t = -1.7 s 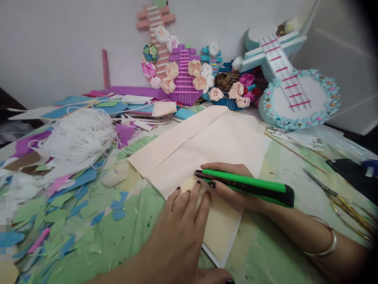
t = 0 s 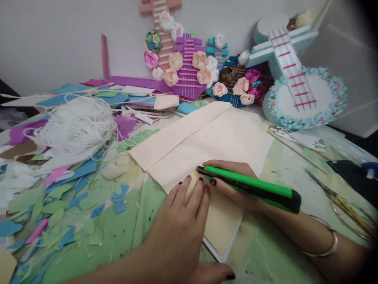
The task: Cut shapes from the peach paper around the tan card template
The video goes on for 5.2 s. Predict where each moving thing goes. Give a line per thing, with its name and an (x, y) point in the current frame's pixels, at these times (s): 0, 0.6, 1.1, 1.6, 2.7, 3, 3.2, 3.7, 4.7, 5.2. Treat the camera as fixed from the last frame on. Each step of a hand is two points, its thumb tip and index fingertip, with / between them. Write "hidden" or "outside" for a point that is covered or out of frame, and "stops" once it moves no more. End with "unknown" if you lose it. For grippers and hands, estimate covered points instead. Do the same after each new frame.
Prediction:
green and black utility knife: (249, 185) (257, 165) (248, 166) (194, 174) (252, 152) (248, 161) stops
left hand: (233, 274)/(208, 189) (228, 271)/(209, 189) (226, 263)/(209, 191) (209, 232)/(208, 194) (226, 266)/(209, 190) stops
right hand: (216, 180)/(206, 169) (207, 165)/(204, 150) (210, 168)/(204, 156) (177, 161)/(172, 159) (207, 164)/(206, 163) (203, 168)/(202, 166) (203, 169)/(202, 168) (202, 171)/(201, 169) stops

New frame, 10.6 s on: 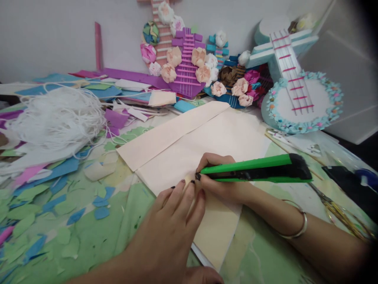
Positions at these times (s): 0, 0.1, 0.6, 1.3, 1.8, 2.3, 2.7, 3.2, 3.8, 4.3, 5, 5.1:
green and black utility knife: (254, 170) (253, 170) (255, 171) (264, 169) (266, 190) (265, 191) (267, 196) (266, 192) (265, 194) (267, 195) (273, 199) (272, 199)
left hand: (219, 279)/(203, 193) (219, 278)/(202, 193) (221, 280)/(202, 196) (221, 281)/(202, 195) (210, 274)/(205, 194) (196, 240)/(205, 194) (201, 247)/(204, 195) (211, 274)/(205, 194) stops
right hand: (202, 179)/(202, 178) (202, 179)/(202, 178) (202, 179)/(202, 178) (207, 174)/(207, 174) (213, 182)/(207, 178) (212, 184)/(205, 179) (211, 185)/(206, 182) (211, 184)/(205, 179) (210, 184)/(198, 179) (212, 186)/(199, 182) stops

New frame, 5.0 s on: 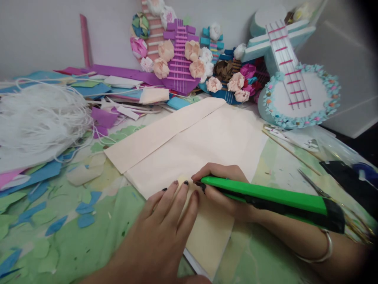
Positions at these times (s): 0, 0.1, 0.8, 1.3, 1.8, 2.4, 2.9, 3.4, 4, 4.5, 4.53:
green and black utility knife: (269, 200) (269, 200) (275, 205) (275, 206) (273, 207) (275, 213) (277, 211) (273, 215) (278, 219) (281, 223) (281, 223)
left hand: (206, 281)/(199, 194) (206, 281)/(199, 195) (206, 281)/(199, 194) (205, 282)/(199, 195) outside/(197, 196) outside/(197, 195) outside/(199, 195) (211, 279)/(201, 196) (210, 276)/(201, 195) (211, 282)/(200, 196) (212, 282)/(201, 196)
right hand: (208, 188)/(195, 184) (207, 189)/(194, 185) (209, 190)/(196, 187) (210, 191)/(198, 189) (210, 193)/(198, 190) (210, 193)/(200, 192) (214, 195)/(202, 191) (215, 204)/(202, 192) (223, 202)/(208, 193) stops

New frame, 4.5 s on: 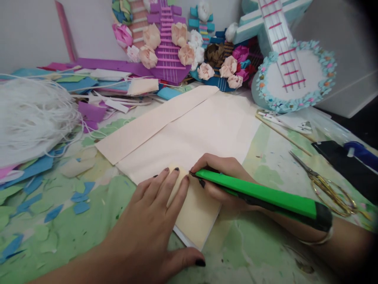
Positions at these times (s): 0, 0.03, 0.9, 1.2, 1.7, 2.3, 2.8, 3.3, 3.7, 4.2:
green and black utility knife: (261, 196) (261, 197) (265, 194) (269, 196) (270, 197) (273, 197) (274, 196) (278, 196) (281, 197) (287, 198)
right hand: (209, 185)/(197, 178) (209, 185)/(197, 178) (211, 185)/(199, 178) (212, 186)/(201, 178) (212, 185)/(203, 179) (214, 186)/(203, 180) (216, 188)/(204, 182) (218, 189)/(207, 183) (220, 188)/(208, 184) (222, 189)/(210, 184)

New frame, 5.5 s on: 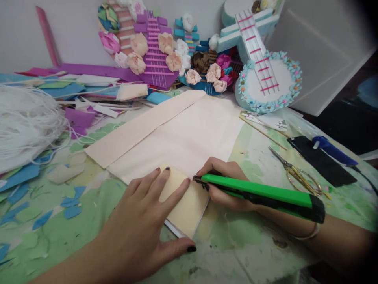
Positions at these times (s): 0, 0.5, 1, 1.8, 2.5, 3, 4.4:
green and black utility knife: (259, 195) (266, 198) (266, 197) (272, 200) (276, 204) (280, 204) (281, 204)
left hand: (187, 236)/(188, 181) (185, 236)/(187, 181) (186, 236)/(187, 182) (186, 236)/(192, 184) (186, 235)/(194, 185) stops
right hand: (211, 189)/(202, 182) (212, 189)/(203, 183) (215, 189)/(204, 184) (216, 192)/(207, 186) (219, 193)/(210, 187) (221, 193)/(212, 189) (221, 193)/(210, 187)

